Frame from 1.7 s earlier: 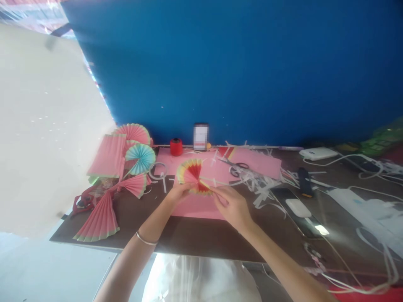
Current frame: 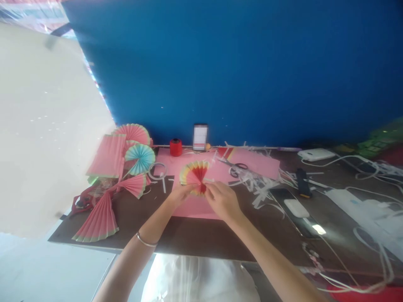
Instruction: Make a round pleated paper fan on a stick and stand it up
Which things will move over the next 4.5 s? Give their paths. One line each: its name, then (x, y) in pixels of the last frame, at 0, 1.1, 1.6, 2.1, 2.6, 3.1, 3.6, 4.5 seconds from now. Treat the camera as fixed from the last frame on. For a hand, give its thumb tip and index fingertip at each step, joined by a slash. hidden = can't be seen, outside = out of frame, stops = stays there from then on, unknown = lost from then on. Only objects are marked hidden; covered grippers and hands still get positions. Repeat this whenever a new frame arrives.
round red, pink and yellow pleated paper fan on a stick: (195, 178) (189, 170) (179, 167) (183, 170) (185, 173) stops
left hand: (198, 185)/(198, 178) (186, 173)/(185, 168) (177, 170)/(176, 166) (180, 172)/(180, 168) (181, 173)/(183, 172) (181, 176)/(184, 174) (182, 175)/(184, 174) (183, 174)/(187, 172)
right hand: (210, 187)/(204, 185) (234, 198)/(237, 201) (214, 182)/(211, 181) unknown

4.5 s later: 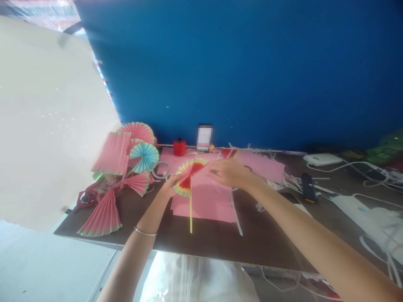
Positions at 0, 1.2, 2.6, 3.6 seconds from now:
round red, pink and yellow pleated paper fan on a stick: (190, 176) (192, 179) (193, 185) (197, 189)
left hand: (187, 174)/(191, 172) (188, 178)/(190, 176) (191, 182)/(190, 178) (192, 185)/(193, 182)
right hand: (208, 173)/(206, 174) (204, 172)/(206, 169) (204, 180)/(202, 175) (207, 188)/(205, 170)

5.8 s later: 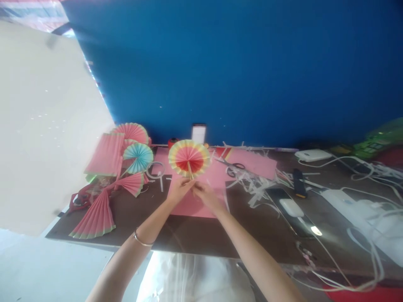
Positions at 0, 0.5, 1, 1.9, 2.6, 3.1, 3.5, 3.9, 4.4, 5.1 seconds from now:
round red, pink and yellow pleated paper fan on a stick: (190, 159) (204, 162) (205, 168) (219, 179) (220, 180) (217, 179) (217, 179) (215, 178) (211, 169) (210, 167)
left hand: (195, 180)/(196, 184) (188, 177)/(190, 180) (185, 179)/(186, 172) (191, 186)/(196, 179) (192, 187)/(196, 183) (189, 185)/(195, 180) (188, 184)/(195, 179) (187, 184)/(194, 180) (188, 180)/(191, 175) (185, 180)/(188, 174)
right hand: (192, 185)/(188, 188) (224, 175)/(226, 166) (208, 180)/(212, 171) (201, 185)/(199, 183) (202, 185)/(200, 184) (204, 184)/(202, 182) (205, 183)/(202, 182) (209, 182)/(205, 180) (220, 178)/(228, 170) (217, 175)/(220, 167)

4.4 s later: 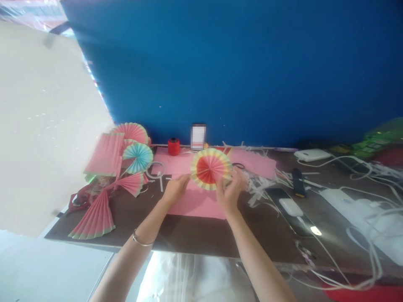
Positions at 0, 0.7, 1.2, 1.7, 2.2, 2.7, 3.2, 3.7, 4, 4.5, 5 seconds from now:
left hand: (188, 180)/(191, 175) (185, 180)/(188, 173) (185, 179)/(188, 172) (187, 180)/(189, 174) (185, 178)/(188, 173) (188, 179)/(189, 172) (187, 178)/(189, 173) (188, 180)/(191, 172) (183, 180)/(190, 173) (181, 179)/(189, 171) (177, 176)/(185, 171)
right hand: (220, 178)/(228, 170) (217, 175)/(220, 167) (213, 178)/(215, 175) (216, 177)/(215, 175) (215, 177)/(215, 174) (217, 176)/(216, 173) (219, 176)/(222, 174) (213, 179)/(214, 174) (218, 177)/(223, 171) (233, 171)/(235, 167) (222, 175)/(218, 175)

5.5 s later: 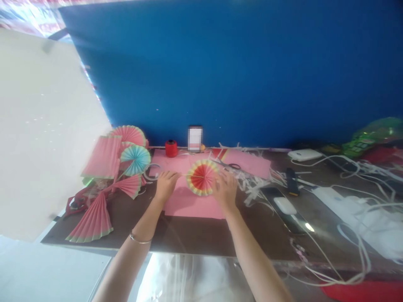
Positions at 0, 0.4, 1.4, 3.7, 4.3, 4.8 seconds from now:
round red, pink and yellow pleated paper fan on a stick: (203, 177) (212, 181) (219, 180) (210, 163) (222, 172) (221, 173)
left hand: (178, 177)/(182, 174) (185, 183)/(190, 180) (184, 180)/(184, 179) (183, 179)/(185, 176) (191, 187)/(190, 188) (194, 187)/(192, 188)
right hand: (214, 178)/(212, 175) (201, 183)/(198, 181) (207, 181)/(205, 180) (211, 174)/(209, 172) unknown

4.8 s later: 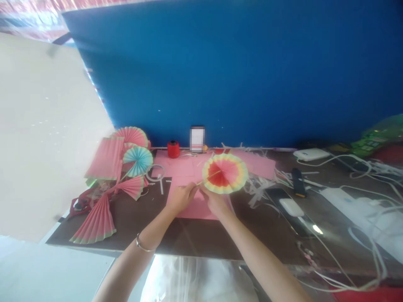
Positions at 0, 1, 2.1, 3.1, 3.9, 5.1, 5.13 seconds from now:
round red, pink and yellow pleated paper fan on a stick: (224, 174) (223, 166) (213, 160) (215, 159) (214, 160) (186, 158) (186, 158)
left hand: (196, 188)/(194, 190) (200, 193)/(198, 192) (209, 198)/(212, 203) (209, 199)/(209, 200) (204, 189)/(206, 195) (194, 179)/(197, 183) (194, 179)/(197, 183)

